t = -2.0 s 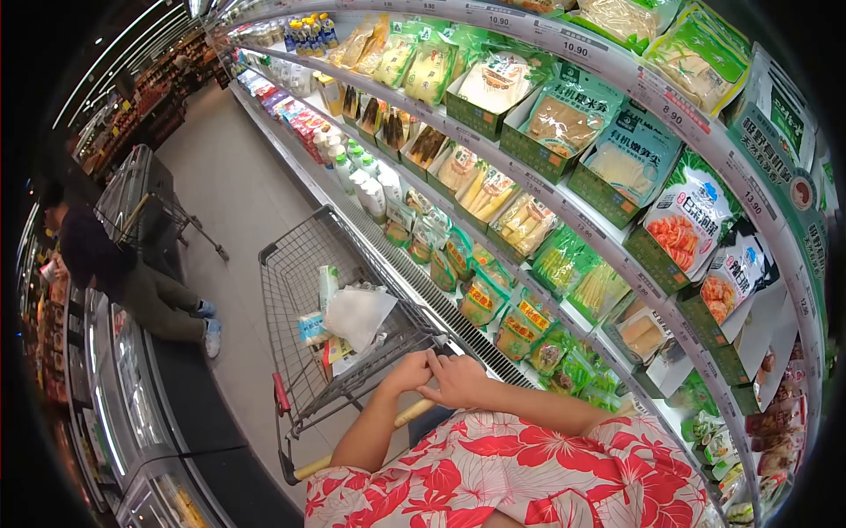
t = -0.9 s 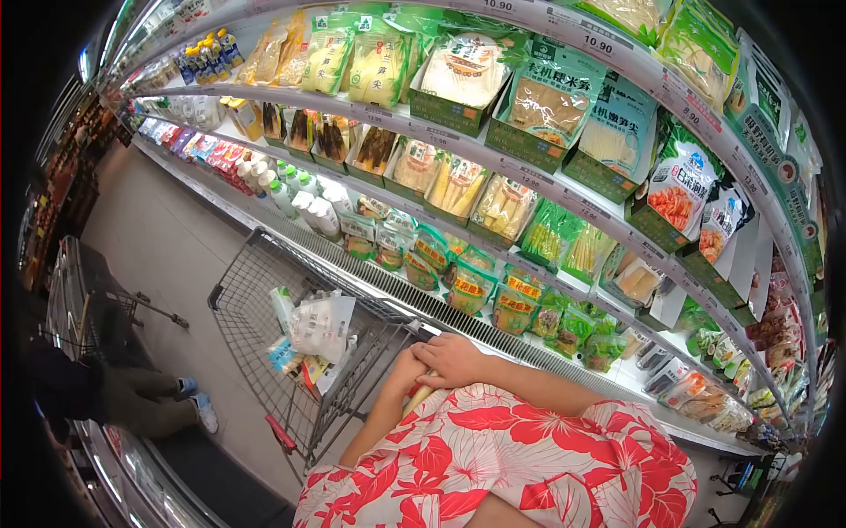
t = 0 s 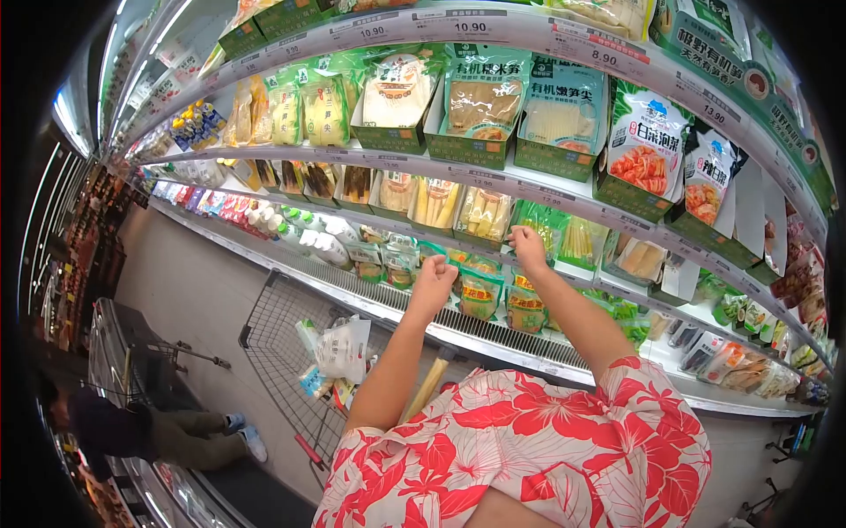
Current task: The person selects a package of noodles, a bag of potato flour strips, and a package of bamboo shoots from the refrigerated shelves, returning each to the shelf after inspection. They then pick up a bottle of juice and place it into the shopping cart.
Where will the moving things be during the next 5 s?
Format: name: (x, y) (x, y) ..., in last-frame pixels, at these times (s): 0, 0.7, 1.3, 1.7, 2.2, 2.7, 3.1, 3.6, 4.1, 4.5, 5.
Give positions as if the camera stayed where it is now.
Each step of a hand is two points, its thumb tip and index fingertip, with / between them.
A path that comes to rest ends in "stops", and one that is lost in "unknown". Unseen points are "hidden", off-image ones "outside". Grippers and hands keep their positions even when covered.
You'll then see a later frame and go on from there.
green and clear package of bamboo shoots: (485, 214) (492, 225) (490, 223) (491, 218) (442, 272) (376, 317) (332, 353) (363, 342) (369, 333) stops
left hand: (454, 268)/(444, 258) (488, 207)/(479, 193) (487, 197)/(478, 191) (474, 189)/(472, 183) (420, 274)/(423, 275) (355, 332)/(363, 318) (332, 347)/(360, 327) (324, 343)/(354, 320) (357, 354)/(362, 326) (363, 353)/(366, 327) (366, 357)/(368, 328)
right hand: (515, 227)/(509, 230) (502, 199)/(506, 193) (497, 203)/(502, 193) (533, 180)/(525, 171) (463, 295)/(450, 286) (398, 344)/(392, 330) (388, 362)/(394, 342) (400, 364)/(394, 351) (405, 356)/(401, 344) (408, 351)/(403, 343) (419, 339)/(406, 340)

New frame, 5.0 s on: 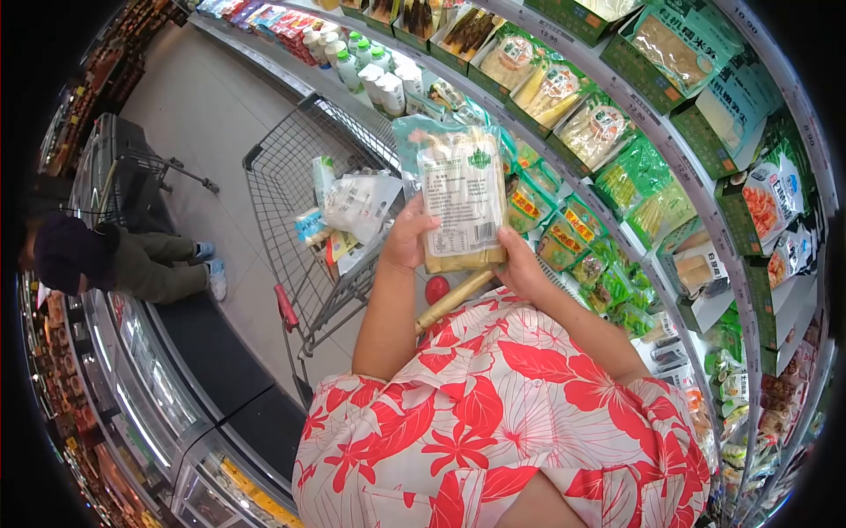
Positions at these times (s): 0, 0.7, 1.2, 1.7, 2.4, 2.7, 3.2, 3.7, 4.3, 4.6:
right hand: (502, 226)/(478, 220) (504, 225)/(479, 219) (493, 233)/(478, 222) (488, 237)/(478, 219) unknown

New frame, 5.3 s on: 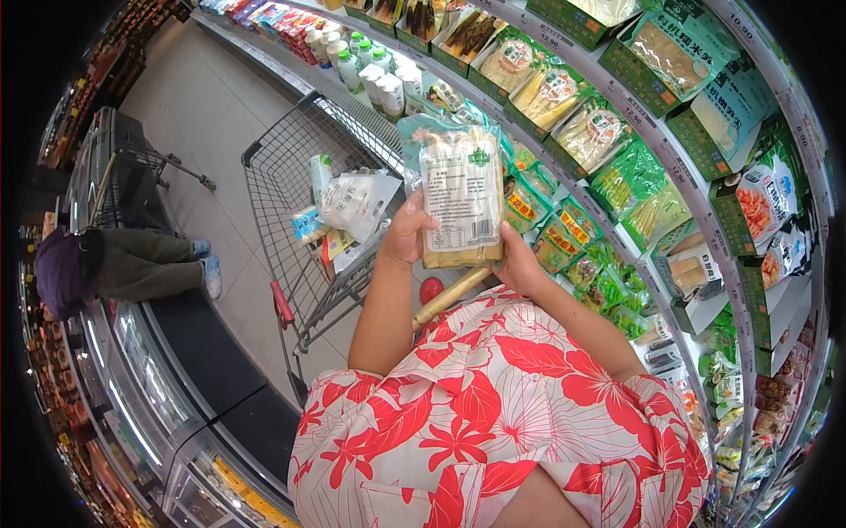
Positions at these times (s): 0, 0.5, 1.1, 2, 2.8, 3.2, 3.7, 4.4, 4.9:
green and clear package of bamboo shoots: (456, 190) (456, 192) (457, 192) (466, 204) (553, 191) (590, 145) (586, 144) (591, 132) (591, 132)
left hand: (433, 222)/(445, 179) (435, 221)/(446, 180) (437, 214)/(446, 180) (451, 183)/(496, 170) (539, 201)/(541, 178) (582, 127)/(579, 112) (587, 97)/(580, 90) (407, 177)/(404, 166) (359, 284)/(343, 283)
right hand: (501, 220)/(475, 218) (504, 220)/(473, 216) (493, 230)/(477, 220) (508, 232)/(527, 205) (576, 222)/(575, 216) (604, 162)/(608, 156) (616, 133)/(627, 138) (501, 220)/(497, 196) (472, 229)/(467, 215)

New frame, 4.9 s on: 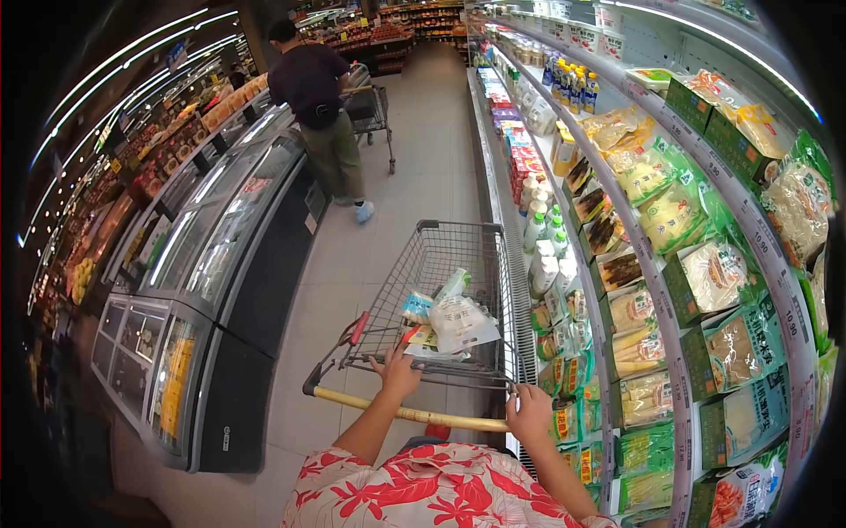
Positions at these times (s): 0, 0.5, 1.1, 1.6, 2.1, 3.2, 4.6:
wire shopping cart with yellow handle: (434, 314) (440, 299) (439, 290) (441, 280) (436, 253) (432, 210) (434, 208)
left hand: (418, 369)/(410, 359) (424, 342)/(422, 333) (424, 299)/(423, 295) (427, 271)/(427, 269) (425, 233)/(425, 234) (438, 186)/(441, 184) (484, 214)/(484, 219)
right hand: (513, 398)/(518, 388) (512, 359)/(518, 357) (501, 308)/(512, 308) (500, 277)/(514, 279) (497, 231)/(500, 236) (479, 203)/(483, 215) (488, 202)/(492, 212)

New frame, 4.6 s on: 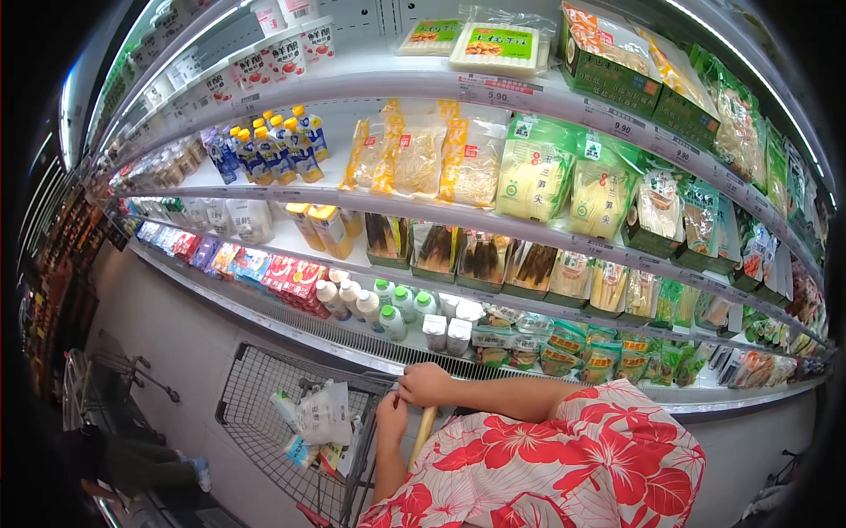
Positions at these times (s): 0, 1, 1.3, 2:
wire shopping cart with yellow handle: (307, 429) (312, 433) (311, 431) (324, 424)
left hand: (403, 395)/(404, 397) (425, 408)/(422, 403) stops

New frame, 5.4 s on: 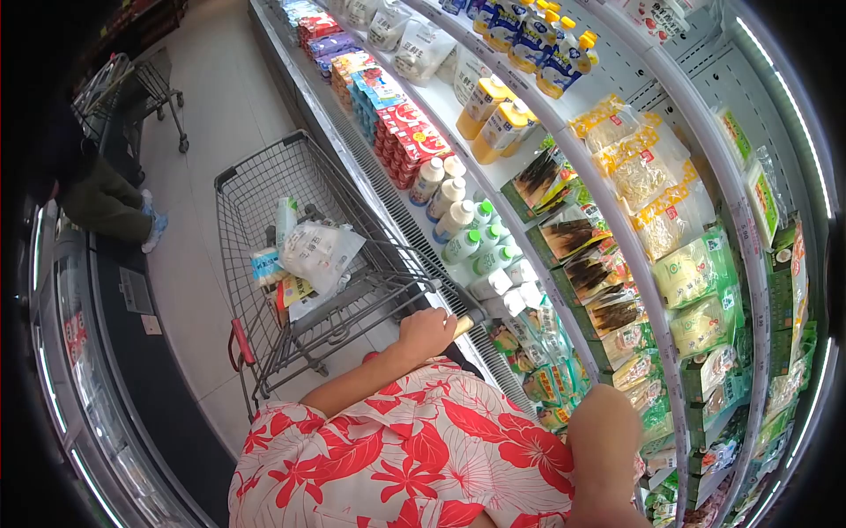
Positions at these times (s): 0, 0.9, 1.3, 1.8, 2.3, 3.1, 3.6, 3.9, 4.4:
wire shopping cart with yellow handle: hidden (298, 223) (284, 206) stops
yellow juice bottle with white cap: (500, 133) (500, 133) (505, 132) (495, 132) (352, 150) (308, 217) (346, 245) (337, 236) (365, 281)

